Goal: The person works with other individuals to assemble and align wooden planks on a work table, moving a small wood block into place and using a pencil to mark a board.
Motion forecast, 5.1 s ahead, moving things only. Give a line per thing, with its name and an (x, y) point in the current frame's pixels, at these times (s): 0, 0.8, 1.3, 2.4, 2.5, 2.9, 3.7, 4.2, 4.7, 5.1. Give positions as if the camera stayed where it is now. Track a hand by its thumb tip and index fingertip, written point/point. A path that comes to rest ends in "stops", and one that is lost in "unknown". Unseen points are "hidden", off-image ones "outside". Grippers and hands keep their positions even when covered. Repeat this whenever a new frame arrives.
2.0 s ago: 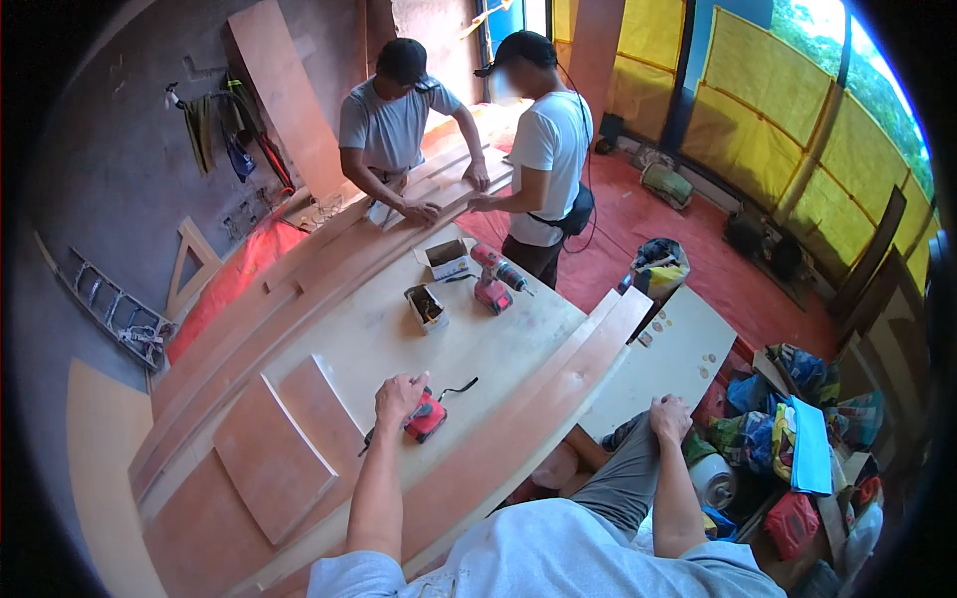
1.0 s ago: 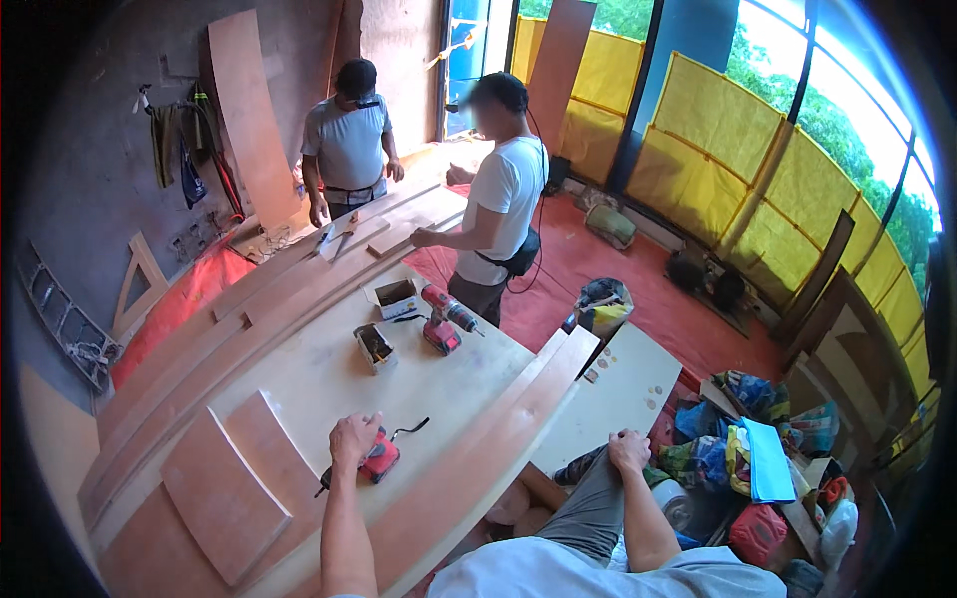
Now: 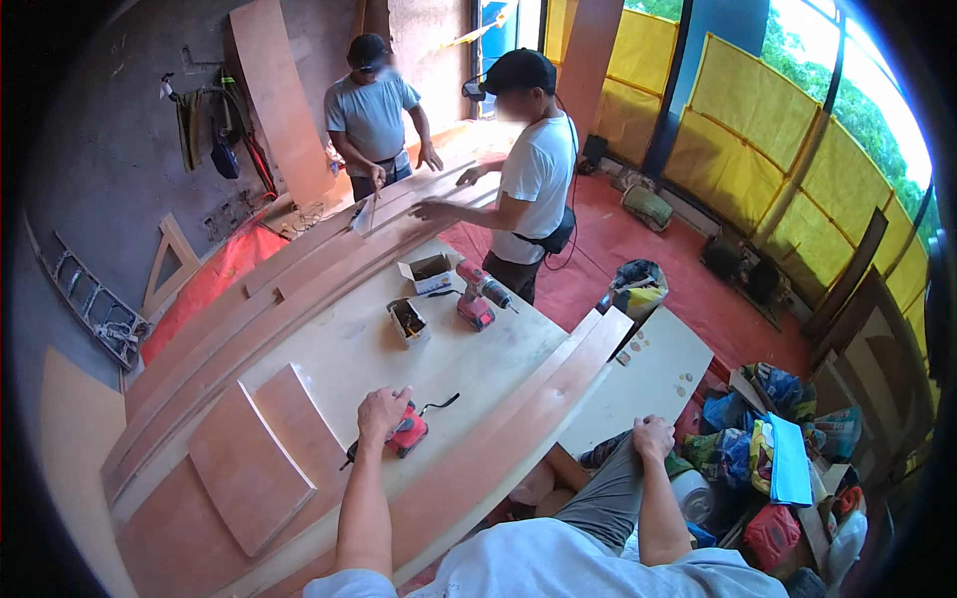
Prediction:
left hand: (409, 385)/(397, 396) (409, 386)/(397, 397) (409, 387)/(398, 399) (425, 402)/(415, 401) (422, 407)/(407, 404) (420, 416)/(395, 391) stops
right hand: (639, 416)/(647, 419) (635, 414)/(644, 415) (636, 414)/(644, 415) (654, 489)/(667, 480) (659, 496)/(660, 490) (659, 467)/(660, 473) (639, 422)/(657, 421) (645, 422)/(661, 424) stops

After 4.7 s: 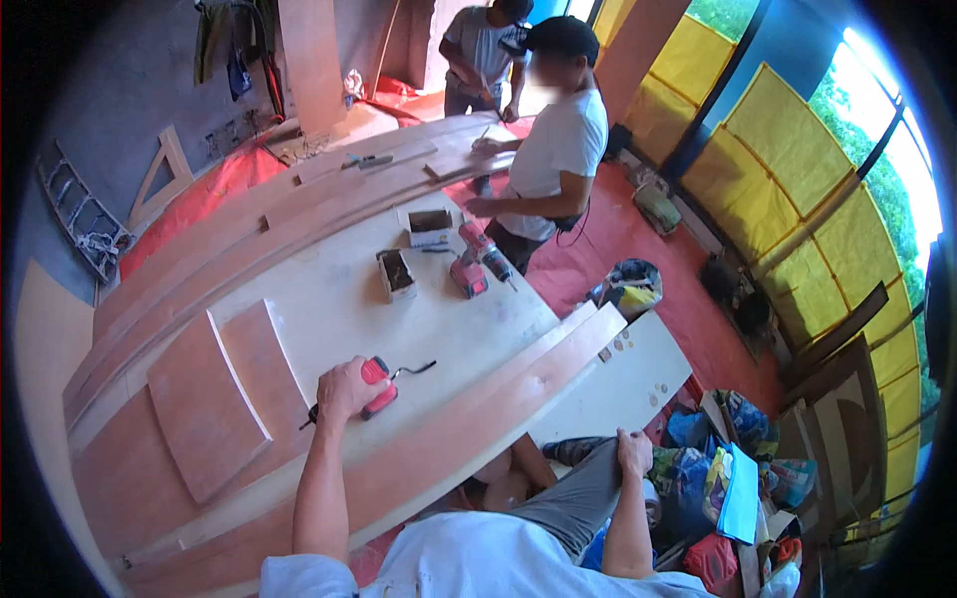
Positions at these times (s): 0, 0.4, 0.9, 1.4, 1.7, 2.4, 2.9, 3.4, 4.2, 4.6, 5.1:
left hand: (389, 382)/(363, 369) (388, 380)/(363, 368) (387, 382)/(364, 364) (387, 381)/(364, 367) (389, 378)/(367, 366) (390, 379)/(366, 366) (387, 378)/(365, 361) (391, 376)/(369, 362) (384, 515)/(366, 487) (359, 527)/(350, 488) (359, 514)/(348, 478)
right hand: (621, 428)/(632, 434) (622, 426)/(633, 431) (621, 423)/(633, 428) (621, 422)/(632, 427) (619, 418)/(629, 425) (621, 416)/(631, 423) (621, 418)/(631, 423) (619, 417)/(628, 423) (621, 411)/(630, 413) (607, 408)/(621, 410) (597, 407)/(612, 407)

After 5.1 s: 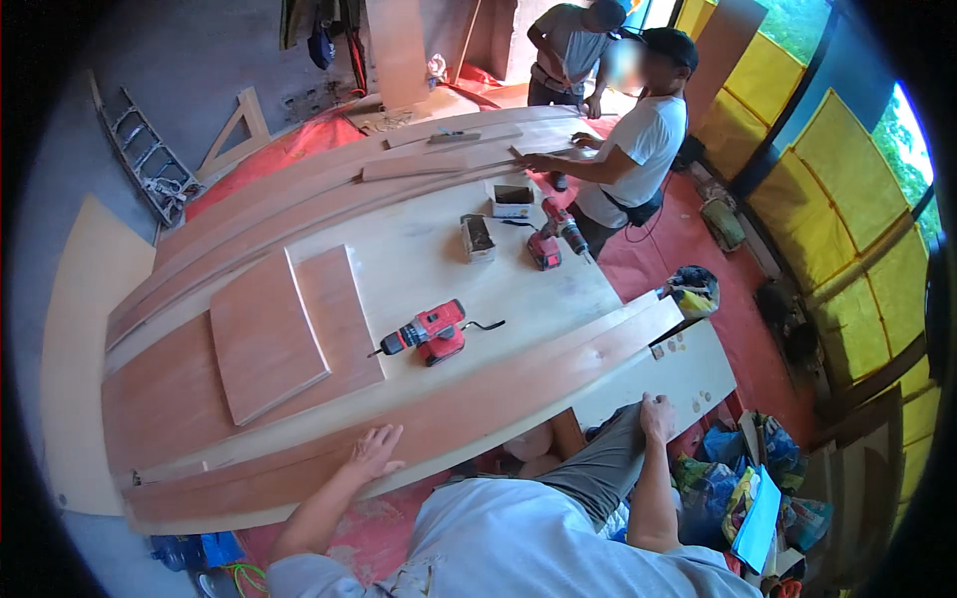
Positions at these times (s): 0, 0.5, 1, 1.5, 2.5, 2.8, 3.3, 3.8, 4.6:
open white cardboard box: (511, 199) (511, 199) (511, 199) (519, 220) (486, 248) stops
left hand: (399, 461)/(396, 423) (362, 411)/(339, 397) (380, 419)/(363, 412) (363, 415)/(336, 404) (365, 412)/(337, 400) (367, 407)/(339, 399) (380, 389)/(348, 387) (288, 390)/(286, 387) (216, 321)/(206, 314)
right hand: (647, 391)/(660, 395) (595, 360)/(607, 351) (499, 218)/(509, 213) (506, 232)/(513, 234) (492, 264)/(502, 276) (493, 398)/(505, 402) (475, 504)/(486, 501) (409, 504)/(420, 501) (333, 389)/(373, 350)

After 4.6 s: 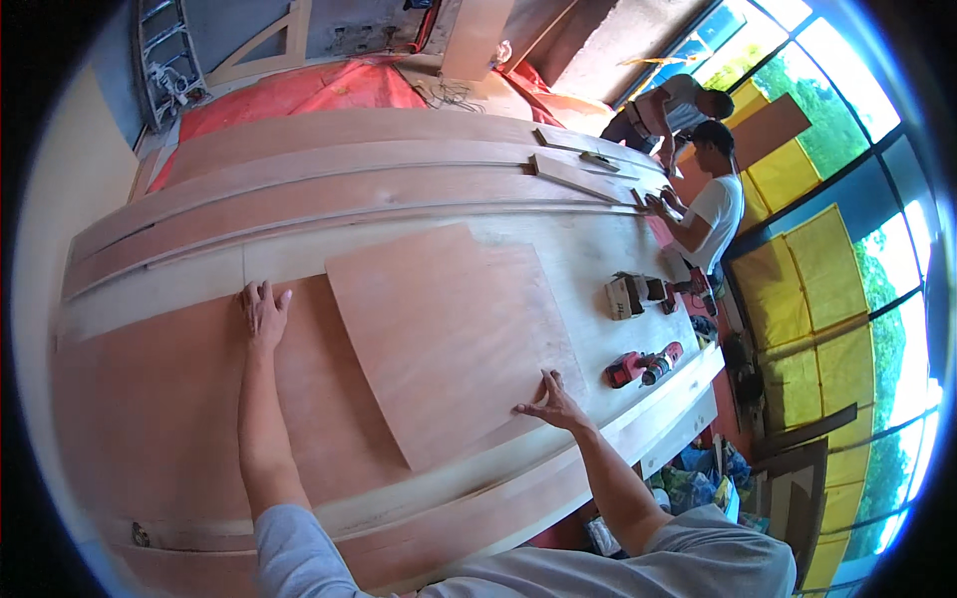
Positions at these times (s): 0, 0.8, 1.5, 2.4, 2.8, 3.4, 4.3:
square plywood panel stack: (431, 341) (431, 341) (431, 341) (416, 391) (405, 426) (417, 434) (473, 385)
large rectangular plywood panel: (321, 389) (333, 422) (496, 365) stops
left hand: (287, 289)/(267, 275) (290, 340)/(269, 325) (284, 324)/(263, 314) (323, 356)/(293, 365) (338, 342)/(316, 351) (367, 328)/(352, 341) (390, 209)/(379, 172)
right hand: (516, 409)/(546, 366) (533, 449)/(559, 404) (510, 458)/(531, 428) (438, 461)/(451, 467) (364, 527)/(371, 530) (480, 280)/(483, 278) (475, 253)/(473, 256)

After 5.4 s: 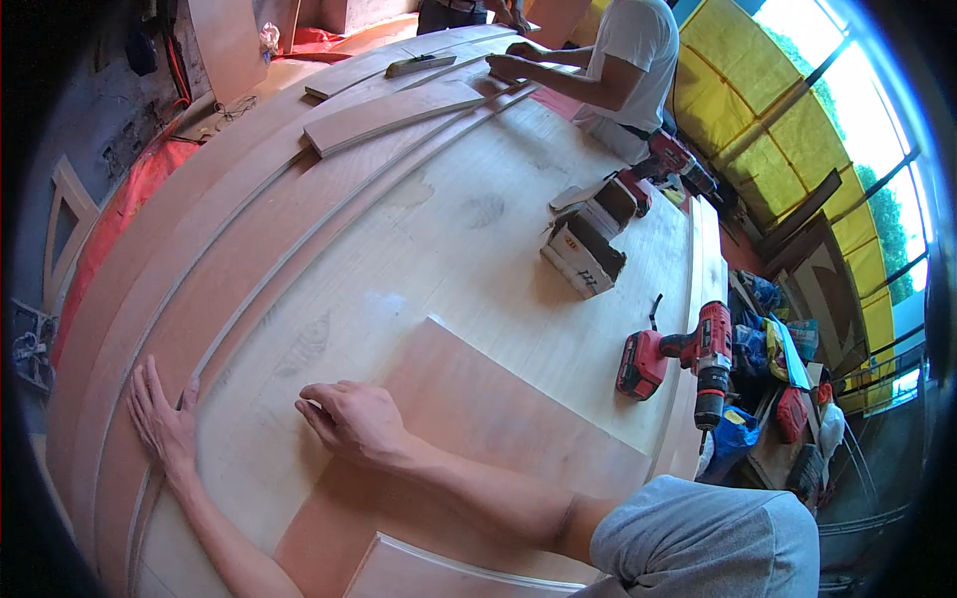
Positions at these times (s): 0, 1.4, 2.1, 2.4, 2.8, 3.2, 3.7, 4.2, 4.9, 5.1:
long narrow plywood plank: (269, 232) (269, 232) (269, 232) (269, 232) (269, 232) (269, 232) (269, 236) (294, 285) (296, 398) (283, 408)
left hand: (191, 378)/(144, 353) (185, 374)/(142, 348) (191, 379)/(145, 353) (192, 379)/(144, 353) (190, 377)/(143, 353) (190, 377)/(144, 353) (201, 398)/(145, 358) (222, 470)/(165, 421) outside/(167, 591) outside
right hand: (303, 401)/(310, 396) (298, 395)/(306, 392) (303, 400)/(310, 397) (301, 401)/(308, 398) (301, 399)/(308, 397) (300, 398)/(307, 396) (300, 395)/(306, 392) (305, 383)/(311, 374) (305, 384)/(312, 359) (302, 386)/(307, 361)

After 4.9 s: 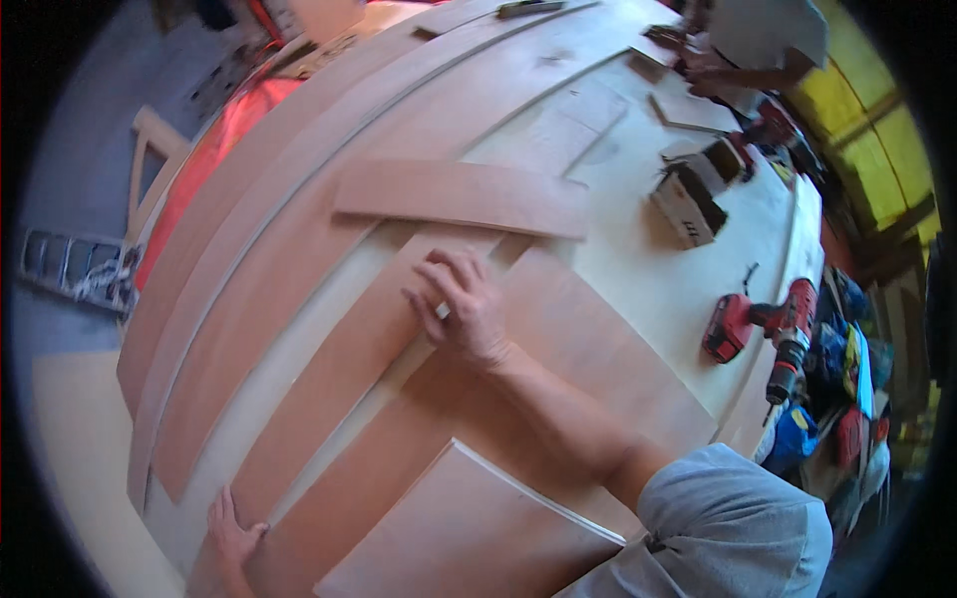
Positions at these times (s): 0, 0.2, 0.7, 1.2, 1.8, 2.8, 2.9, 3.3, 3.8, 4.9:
long narrow plywood plank: (396, 306) (381, 316) (381, 318) (347, 360) (368, 341) (474, 235) stops
short plywood plank: (461, 196) (461, 196) (461, 196) (461, 196) (440, 230) (657, 433) (682, 469) (688, 502) (700, 483) (693, 496)
left hand: (263, 528)/(220, 485) (252, 547)/(211, 501) (356, 381)/(303, 344) (363, 370)/(308, 349) (355, 361)/(304, 344) (356, 471)/(330, 453) (357, 491)/(329, 472) (384, 502)/(352, 490) (406, 511)/(357, 495) (353, 588)/(346, 586)
right hand: (412, 289)/(422, 265) (409, 290)/(418, 267) (403, 291)/(408, 273) (388, 314)/(389, 300) (452, 333)/(443, 291) (606, 454)/(606, 404) (632, 472)/(634, 432) (679, 483)/(678, 445) (740, 454)/(731, 416) (640, 427)/(644, 390)

